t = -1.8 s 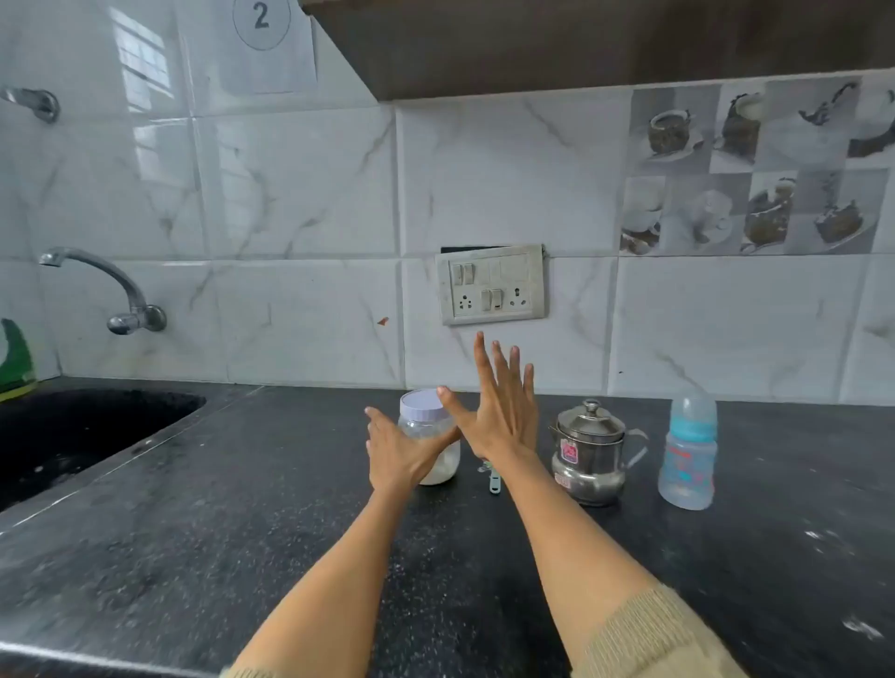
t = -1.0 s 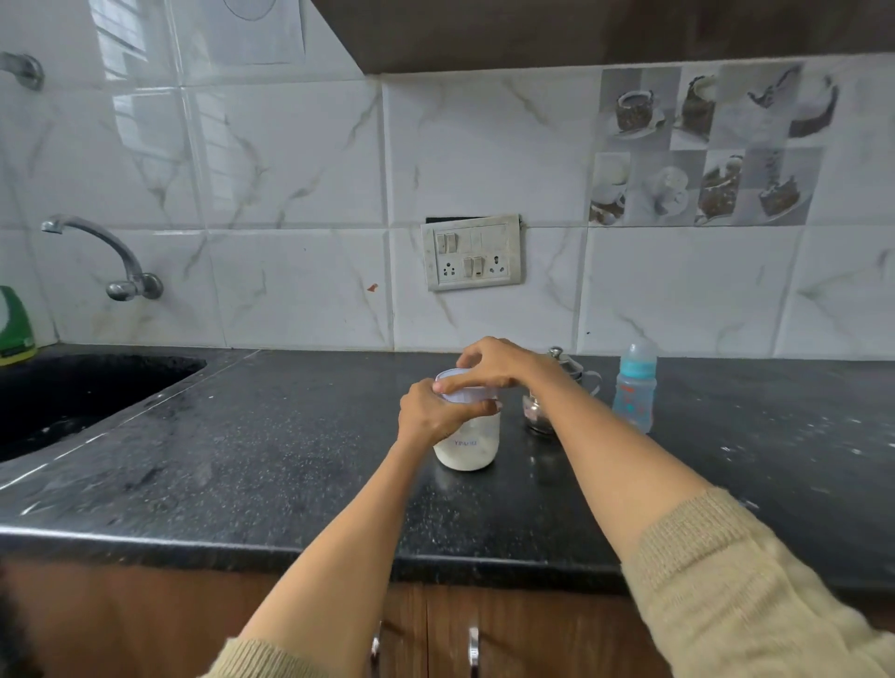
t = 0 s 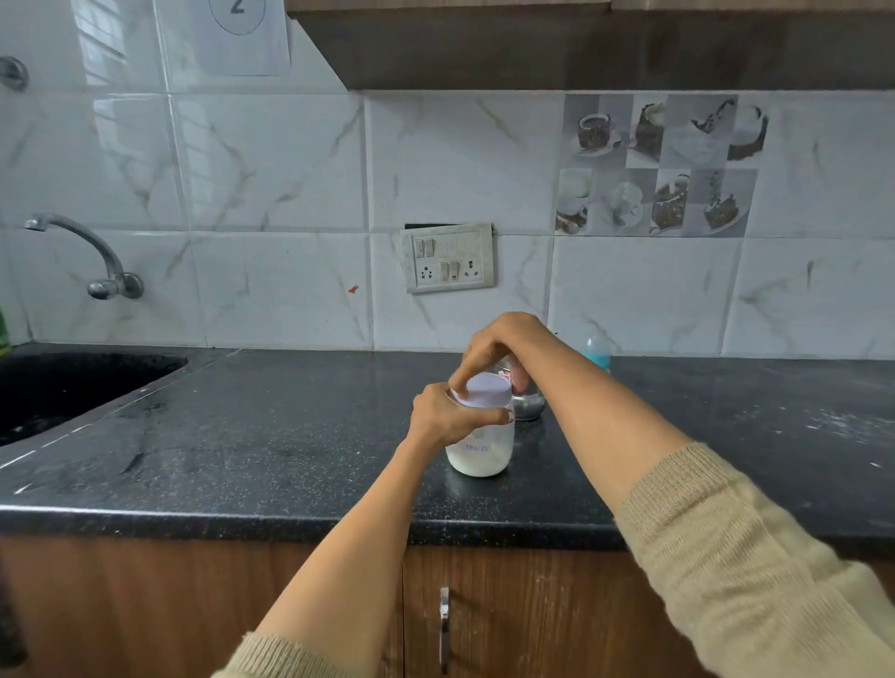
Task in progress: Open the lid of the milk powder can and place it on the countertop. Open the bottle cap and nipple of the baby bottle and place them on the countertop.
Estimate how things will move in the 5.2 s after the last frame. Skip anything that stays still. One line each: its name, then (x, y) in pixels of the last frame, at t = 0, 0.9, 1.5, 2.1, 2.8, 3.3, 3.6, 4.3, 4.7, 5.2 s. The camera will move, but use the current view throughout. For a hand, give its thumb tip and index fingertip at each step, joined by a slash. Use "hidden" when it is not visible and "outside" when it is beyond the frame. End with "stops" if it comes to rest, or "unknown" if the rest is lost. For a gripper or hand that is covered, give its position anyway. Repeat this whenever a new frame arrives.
clear milk powder jar: (481, 440) (479, 440) (480, 441) (481, 439) (447, 425) (394, 394) (389, 386) stops
lavender jar lid: (481, 387) (481, 387) (480, 386) (481, 386) (466, 365) (436, 382) (410, 438) (399, 455) stops
left hand: (507, 414)/(476, 406) (506, 414)/(476, 410) (507, 414)/(474, 404) (508, 413)/(475, 390) (477, 402)/(447, 399) (413, 374)/(376, 368) (404, 369)/(378, 368) (406, 369)/(382, 365) (423, 345)/(354, 321) (604, 383)/(538, 341)
right hand: (457, 401)/(479, 375) (457, 407)/(480, 381) (447, 391)/(487, 359) (435, 386)/(472, 358) (460, 390)/(446, 345) (429, 395)/(438, 370) (414, 464)/(430, 433) (404, 482)/(419, 450) (441, 423)/(449, 400) (583, 361)/(625, 329)

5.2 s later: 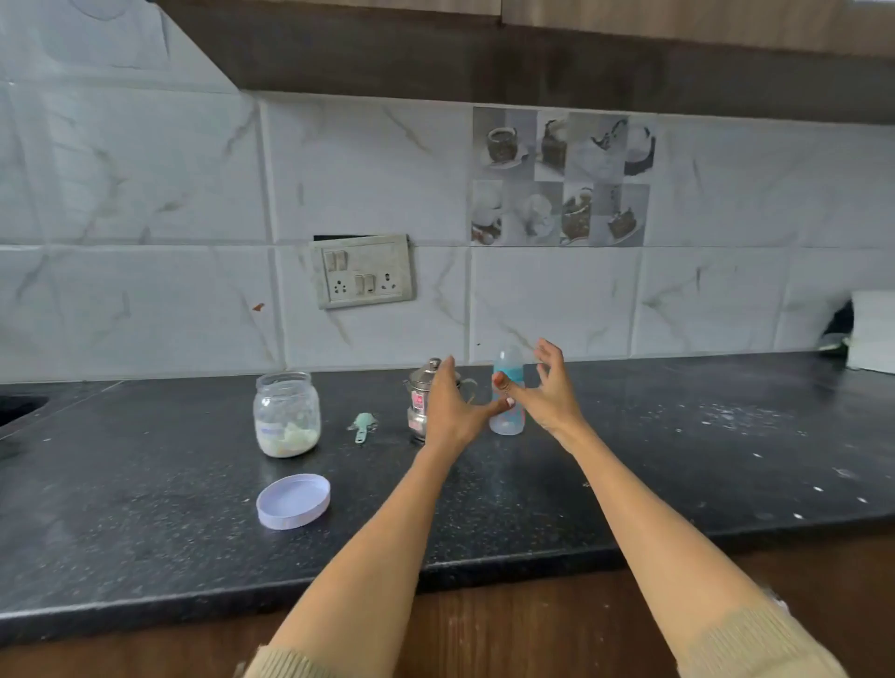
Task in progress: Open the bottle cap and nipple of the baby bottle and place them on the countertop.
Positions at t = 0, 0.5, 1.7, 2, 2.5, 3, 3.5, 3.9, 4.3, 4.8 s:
printed baby bottle: (508, 414) (510, 400) (422, 481) stops
clear bottle cap: (509, 359) (509, 357) (412, 406) (411, 409) (408, 404) (410, 405) (412, 406) (419, 399) (461, 375) (499, 451)
nipple with turquoise ring: (509, 373) (509, 372) (414, 424) (413, 427) (414, 429) (413, 428) (413, 429) (411, 427) (414, 422) (415, 419)
left hand: (513, 399)/(448, 359) (538, 416)/(512, 397) (425, 441)/(416, 435) stops
right hand: (491, 378)/(533, 342) (506, 392)/(536, 375) (401, 430)/(421, 420) (373, 386)/(423, 398) (378, 424)/(417, 408) (397, 434)/(392, 418) (379, 428)/(419, 412) (433, 403)/(404, 414) (468, 402)/(433, 366) (490, 470)/(505, 442)

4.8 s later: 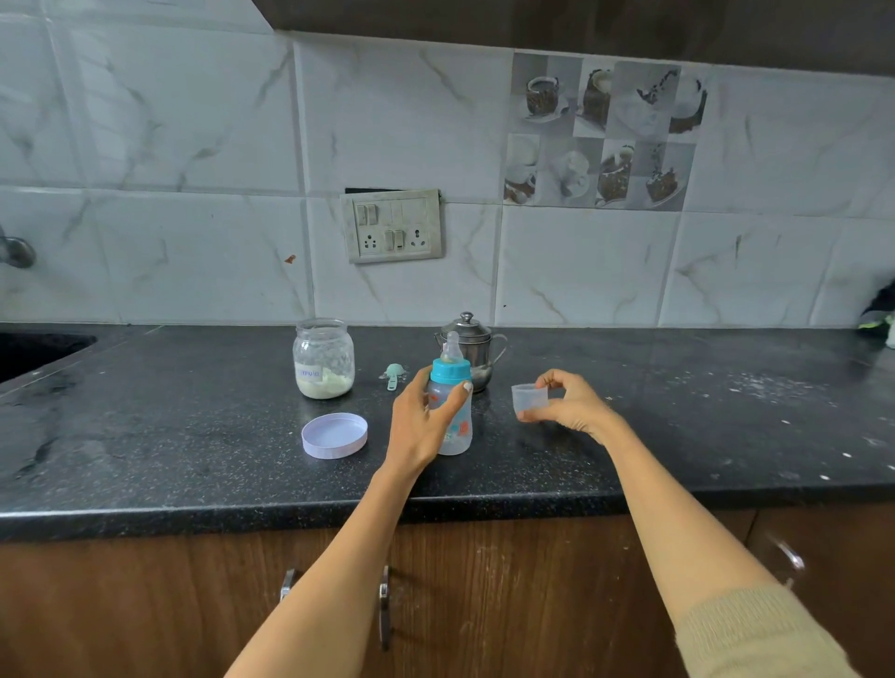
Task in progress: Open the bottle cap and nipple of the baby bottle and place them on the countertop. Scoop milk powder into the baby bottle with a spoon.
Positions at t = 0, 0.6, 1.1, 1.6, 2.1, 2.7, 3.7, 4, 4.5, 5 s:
printed baby bottle: (454, 421) (455, 419) (456, 420) (455, 420) (455, 418) (454, 414) (455, 414) (443, 397) stops
nipple with turquoise ring: (450, 366) (450, 366) (452, 370) (452, 368) (453, 357) (547, 395) (542, 426) stops
left hand: (464, 384)/(456, 377) (468, 385)/(458, 375) (466, 387)/(456, 378) (467, 386)/(456, 377) (467, 386)/(455, 378) (464, 385)/(451, 376) (467, 382)/(447, 369) (447, 368)/(416, 346) (345, 341)/(296, 322) (360, 361)/(289, 349)
right hand: (519, 419)/(534, 394) (455, 381)/(443, 324) (445, 388)/(436, 373) (447, 380)/(431, 374) (455, 372)/(428, 362) (545, 406)/(542, 379) (550, 436)/(545, 392) (513, 364)/(512, 334) (370, 321)/(363, 314) (396, 371)/(396, 363)

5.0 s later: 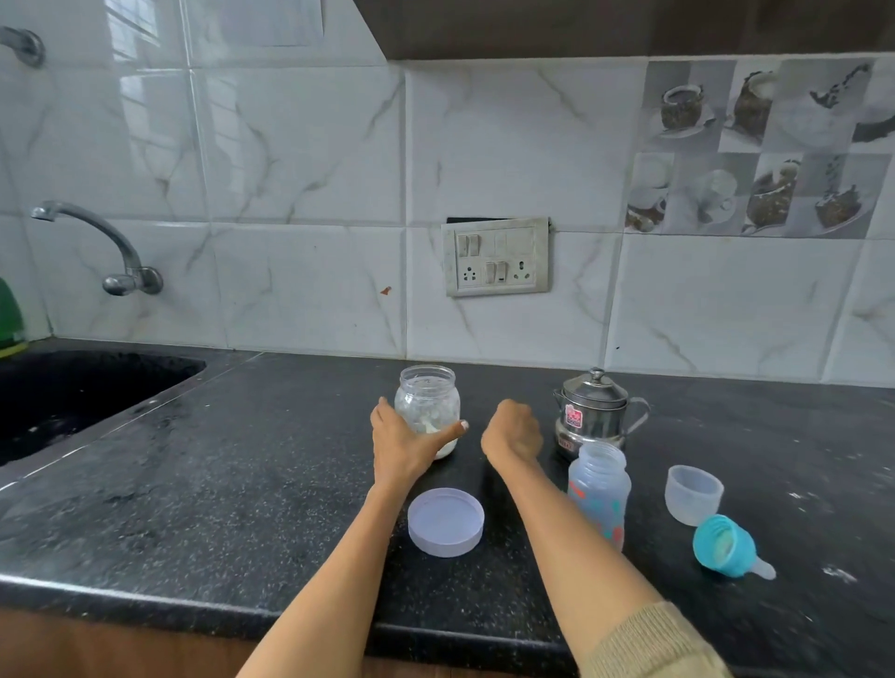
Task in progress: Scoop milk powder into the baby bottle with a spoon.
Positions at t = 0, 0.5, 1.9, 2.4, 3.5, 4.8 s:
printed baby bottle: (600, 496) (600, 496) (600, 496) (600, 496) (600, 496) (608, 514)
small mint green scoop: hidden hidden (432, 415) (431, 416) (445, 380) (633, 436)
left hand: (471, 423)/(388, 398) (461, 429)/(406, 400) (463, 432)/(411, 393) (463, 438)/(415, 393) (461, 433)/(411, 399) (663, 544)/(583, 492)
right hand: (506, 432)/(504, 420) (511, 433)/(505, 422) (447, 368)/(445, 372) (438, 388)/(449, 388) (472, 377)/(476, 377) (682, 436)/(686, 438)

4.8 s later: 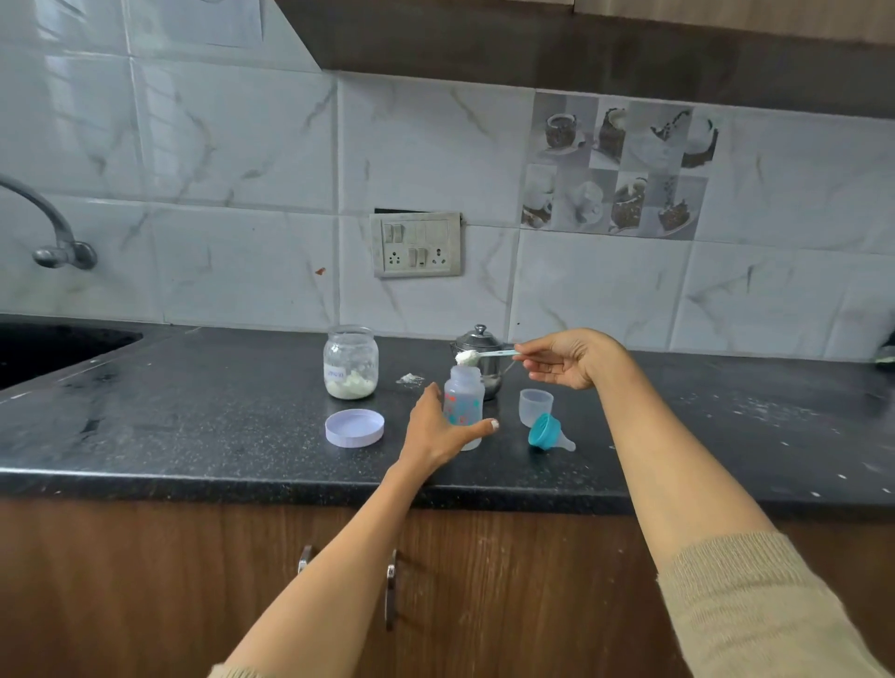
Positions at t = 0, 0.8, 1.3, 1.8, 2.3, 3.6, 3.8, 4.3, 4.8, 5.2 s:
small mint green scoop: (482, 355) (484, 362) (476, 369) (480, 367) (482, 365) (389, 293) (365, 305) (362, 335) (355, 349) (356, 349)
left hand: (496, 422)/(454, 400) (479, 422)/(455, 402) (479, 422)/(454, 401) (479, 421)/(455, 404) (480, 422)/(454, 402) (369, 340)/(328, 331) (367, 353)/(309, 336) (370, 367)/(334, 354) stops
right hand: (513, 354)/(515, 355) (504, 352)/(509, 345) (506, 366)/(503, 355) (509, 361)/(506, 351) (513, 361)/(515, 355) (422, 292)/(424, 292) (396, 303)/(398, 303) (383, 326)/(385, 326) (361, 329)/(373, 331) (363, 331)/(375, 332)

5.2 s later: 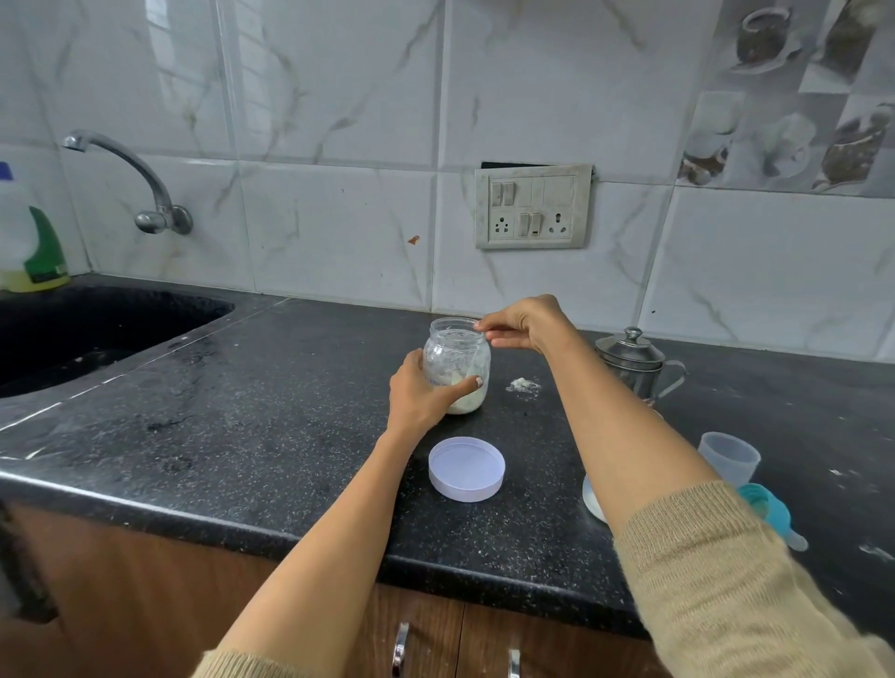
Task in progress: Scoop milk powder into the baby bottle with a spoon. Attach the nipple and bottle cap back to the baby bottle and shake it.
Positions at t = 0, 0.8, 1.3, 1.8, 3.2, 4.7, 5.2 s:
printed baby bottle: (592, 495) (592, 495) (592, 495) (592, 495) (636, 482) stops
nipple with turquoise ring: (768, 513) (768, 513) (768, 513) (768, 513) (635, 414) (645, 420) (645, 422)
left hand: (481, 379)/(434, 355) (500, 356)/(400, 321) (646, 386)/(515, 322) (712, 500)/(595, 428) (651, 494)/(606, 442) stops
right hand: (473, 329)/(486, 328) (521, 319)/(541, 324) (685, 344)/(692, 347) (771, 451)/(786, 447) (659, 449)/(609, 398) (585, 378)/(664, 398) (600, 424)/(632, 399)

